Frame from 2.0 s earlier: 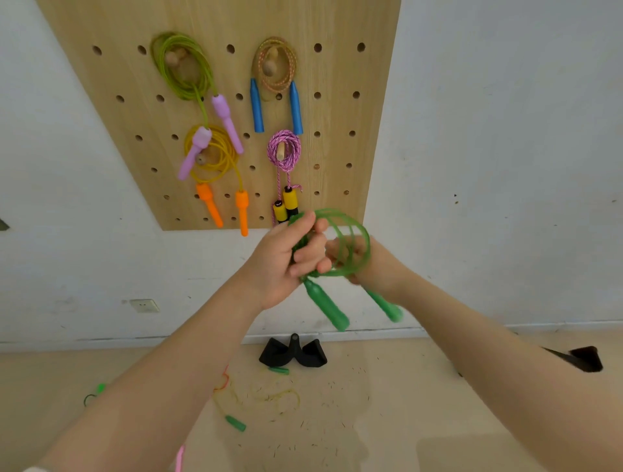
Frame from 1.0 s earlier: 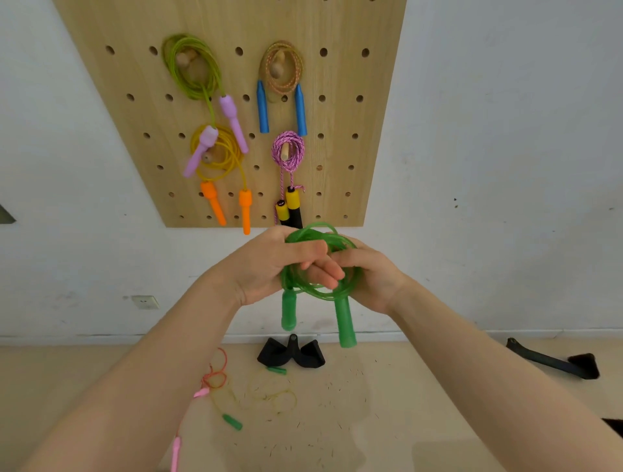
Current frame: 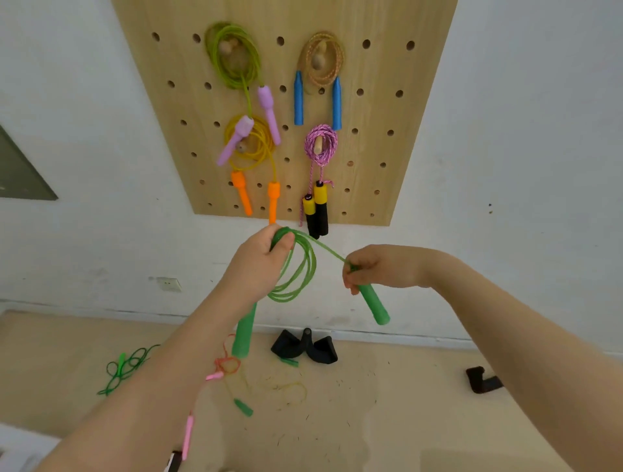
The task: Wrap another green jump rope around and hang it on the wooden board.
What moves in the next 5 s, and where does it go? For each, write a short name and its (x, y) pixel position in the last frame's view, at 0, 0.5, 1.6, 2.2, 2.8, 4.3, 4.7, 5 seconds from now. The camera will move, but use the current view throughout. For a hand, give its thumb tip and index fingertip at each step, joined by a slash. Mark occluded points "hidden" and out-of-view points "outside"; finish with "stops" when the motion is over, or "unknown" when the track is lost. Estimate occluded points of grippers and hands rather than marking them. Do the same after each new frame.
green jump rope with green handles: (293, 266) (257, 239) (212, 189) (250, 158) (350, 80) (379, 53) stops
left hand: (290, 230)/(293, 248) (240, 202)/(253, 204) (176, 159)/(190, 151) (219, 116)/(218, 111) (335, 26)/(335, 27) (336, 45)/(322, 4) (247, 196)/(253, 191) (230, 299)/(233, 296)
right hand: (347, 277)/(348, 288) (281, 203)/(277, 203) (187, 170)/(180, 153) (262, 151)/(248, 162) (339, 42)/(335, 35) (349, 44)/(353, 7) (276, 190)/(271, 196) (272, 293)/(270, 298)

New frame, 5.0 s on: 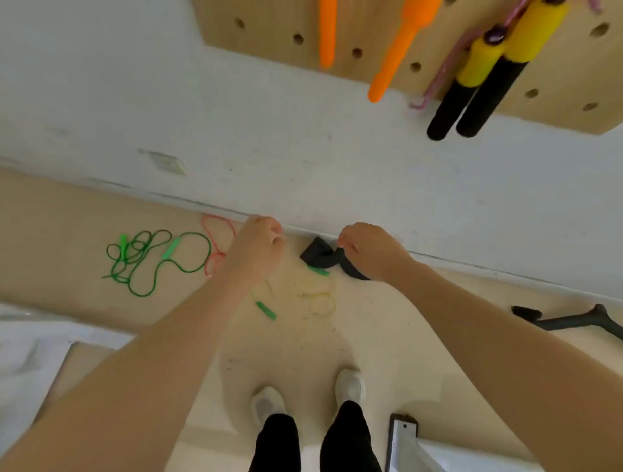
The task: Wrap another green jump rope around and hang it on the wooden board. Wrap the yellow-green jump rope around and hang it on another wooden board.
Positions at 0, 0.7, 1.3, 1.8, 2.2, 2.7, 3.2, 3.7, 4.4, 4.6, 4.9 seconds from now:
yellow-green jump rope with green handles: (304, 297) (304, 297) (300, 278) (338, 224) hidden hidden hidden hidden hidden hidden hidden
left hand: (278, 237)/(280, 230) (283, 299)/(282, 292) (313, 311)/(318, 304) (290, 249)/(298, 264) (341, 21)/(417, 8) (426, 416)/outside unknown
right hand: (350, 238)/(341, 241) (327, 285)/(331, 273) (309, 302)/(316, 307) (374, 229)/(365, 225) (303, 338)/(284, 371) unknown

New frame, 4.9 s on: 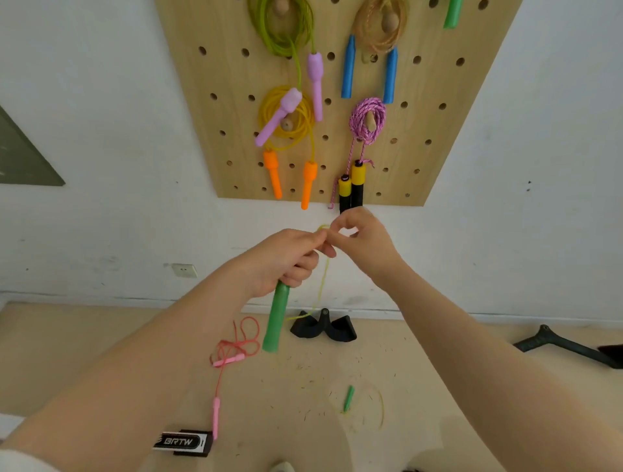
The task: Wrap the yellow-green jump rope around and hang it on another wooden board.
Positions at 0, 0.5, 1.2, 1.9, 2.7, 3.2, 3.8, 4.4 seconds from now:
yellow-green jump rope with green handles: (323, 272) (319, 198) (300, 232) (321, 240) (361, 257) (358, 254) (300, 236) (311, 217)
left hand: (326, 228)/(334, 253) (231, 169)/(265, 157) (296, 223)/(312, 246) (322, 189)/(343, 164) (365, 206)/(394, 194) (367, 214)/(412, 225) (309, 199)/(345, 231) (304, 174)/(289, 206)
right hand: (318, 234)/(327, 228) (352, 215)/(350, 230) (296, 225)/(292, 202) (363, 241)/(346, 248) (384, 263)/(388, 295) (373, 190)/(379, 203) (320, 181)/(324, 190) (323, 207)/(315, 206)

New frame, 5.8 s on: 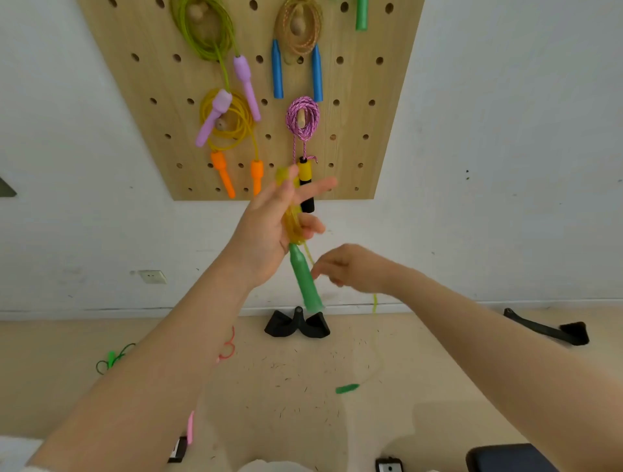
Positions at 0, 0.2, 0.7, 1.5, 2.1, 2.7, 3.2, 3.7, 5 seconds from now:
yellow-green jump rope with green handles: (291, 214) (294, 227) (339, 235) (263, 247) (206, 225) (84, 214) (117, 196) (195, 194) (164, 188)
left hand: (291, 181)/(305, 169) (306, 224)/(300, 202) (330, 206)/(359, 192) (242, 214)/(272, 216) (168, 189)/(211, 205) (104, 205)/(119, 212) (99, 159)/(110, 195) (201, 189)/(196, 197) (167, 185)/(177, 184)
right hand: (314, 265)/(309, 280) (311, 282)/(312, 281) (332, 256)/(332, 272) (309, 286)/(311, 303) (218, 218)/(229, 230) (87, 204)/(97, 208) (123, 199)/(133, 203) (197, 196)/(194, 196) (179, 176)/(169, 174)

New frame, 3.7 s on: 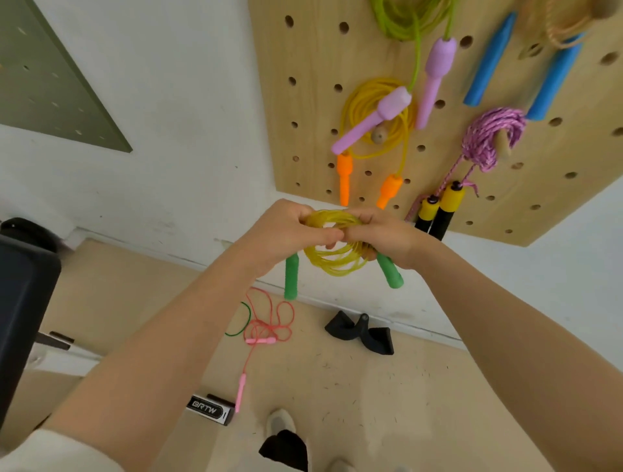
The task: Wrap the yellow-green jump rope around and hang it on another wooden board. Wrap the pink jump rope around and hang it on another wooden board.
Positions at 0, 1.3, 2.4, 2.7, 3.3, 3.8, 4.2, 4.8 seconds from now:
yellow-green jump rope with green handles: (336, 243) (298, 225) (189, 156) (175, 161) (79, 117) outside (34, 91) (22, 90)
left hand: (343, 234)/(330, 239) (297, 211)/(308, 212) (173, 129)/(183, 129) (165, 135)/(165, 134) (44, 98)/(43, 92) outside outside (57, 104)/(67, 102)
right hand: (332, 238)/(331, 241) (313, 204)/(303, 201) (169, 125)/(168, 144) (180, 136)/(197, 167) (61, 95)/(51, 83) outside (1, 66)/(3, 60) (80, 127)/(84, 131)

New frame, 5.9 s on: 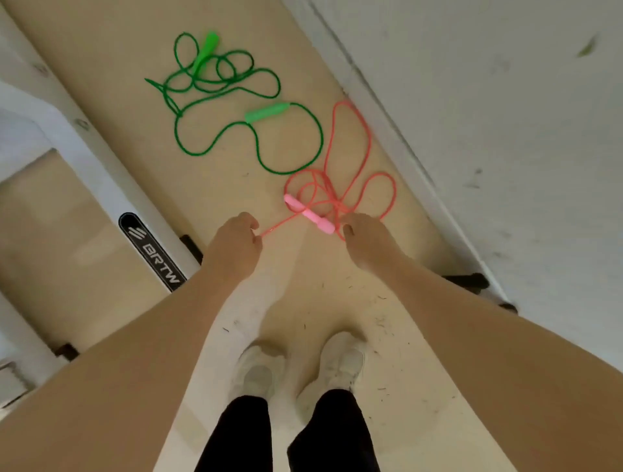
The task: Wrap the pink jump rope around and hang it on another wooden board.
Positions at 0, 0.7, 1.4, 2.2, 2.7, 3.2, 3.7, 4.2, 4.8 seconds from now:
pink jump rope: (334, 193) (362, 224) hidden hidden hidden hidden hidden hidden hidden
left hand: (258, 235)/(253, 223) (308, 212)/(286, 236) unknown
right hand: (348, 225)/(337, 219) (377, 258)/(365, 244) unknown

